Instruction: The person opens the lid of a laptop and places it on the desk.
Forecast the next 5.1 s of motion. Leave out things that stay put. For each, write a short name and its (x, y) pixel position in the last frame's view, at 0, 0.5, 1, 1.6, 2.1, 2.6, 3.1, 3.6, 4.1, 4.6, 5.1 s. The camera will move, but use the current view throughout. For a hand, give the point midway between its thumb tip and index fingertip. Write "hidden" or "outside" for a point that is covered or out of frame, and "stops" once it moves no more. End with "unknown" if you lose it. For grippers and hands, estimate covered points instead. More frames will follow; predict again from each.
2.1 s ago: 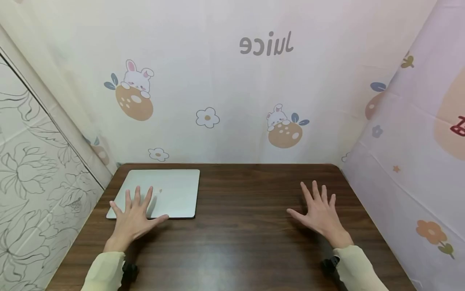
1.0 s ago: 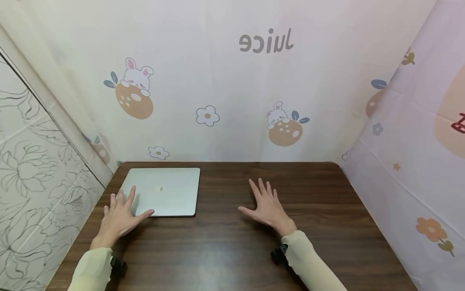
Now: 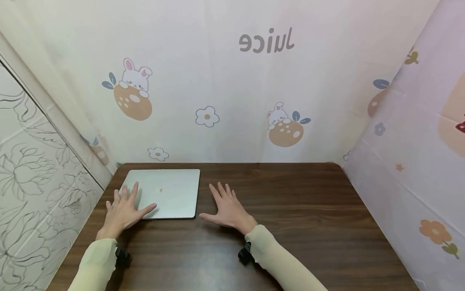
silver laptop: (160, 192) (160, 192) (160, 192) (161, 192) (162, 192) (163, 192) (165, 193) (169, 194) (172, 195) (174, 196) (177, 196)
left hand: (151, 194) (145, 194) (141, 193) (143, 193) (145, 193) unknown
right hand: (212, 200) (198, 202) (189, 200) (185, 200) (181, 200) (183, 199) (185, 201) (190, 203) (193, 204) (196, 205) (199, 206)

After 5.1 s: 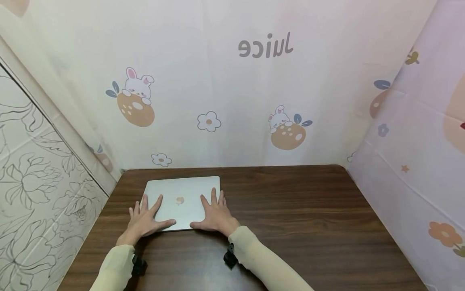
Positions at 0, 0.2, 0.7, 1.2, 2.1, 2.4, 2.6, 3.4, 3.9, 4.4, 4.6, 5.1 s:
silver laptop: (180, 201) (181, 202) (183, 202) (183, 203) (182, 203) (182, 203) (184, 202) (189, 203) (193, 203) (195, 204) stops

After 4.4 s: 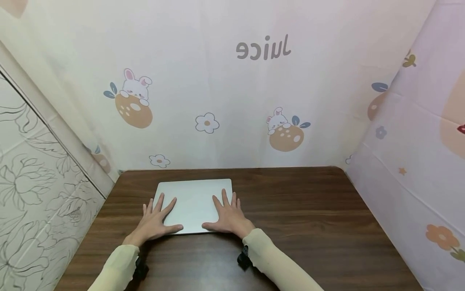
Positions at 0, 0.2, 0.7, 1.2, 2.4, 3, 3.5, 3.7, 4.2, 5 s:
silver laptop: (193, 205) (193, 205) (196, 205) (198, 206) (202, 206) (205, 206) (208, 206) (209, 206) (212, 206) hidden

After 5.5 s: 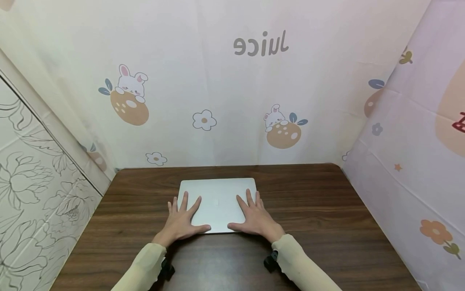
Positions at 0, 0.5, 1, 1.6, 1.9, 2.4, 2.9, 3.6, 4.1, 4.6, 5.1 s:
silver laptop: hidden (220, 205) (223, 206) (227, 206) (229, 206) (232, 206) (235, 206) stops

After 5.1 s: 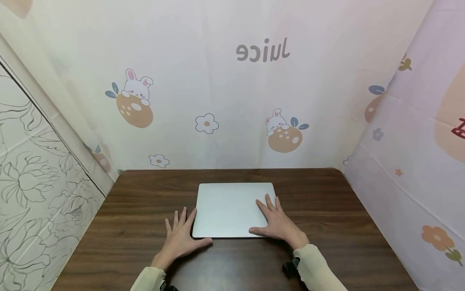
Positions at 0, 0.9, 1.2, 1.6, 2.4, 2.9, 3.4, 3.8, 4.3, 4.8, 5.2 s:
right hand: (260, 216) (262, 217) (262, 218) (263, 220) (251, 228) (245, 230) stops

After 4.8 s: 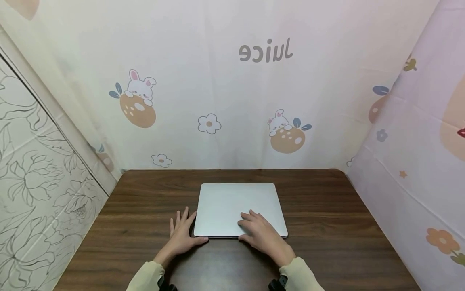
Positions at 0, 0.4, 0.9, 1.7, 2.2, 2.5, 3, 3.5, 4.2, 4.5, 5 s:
right hand: (245, 232) (245, 233) (245, 231) (245, 227) (246, 221) (245, 219) (246, 215) (245, 211) (246, 205) (246, 202) (246, 199)

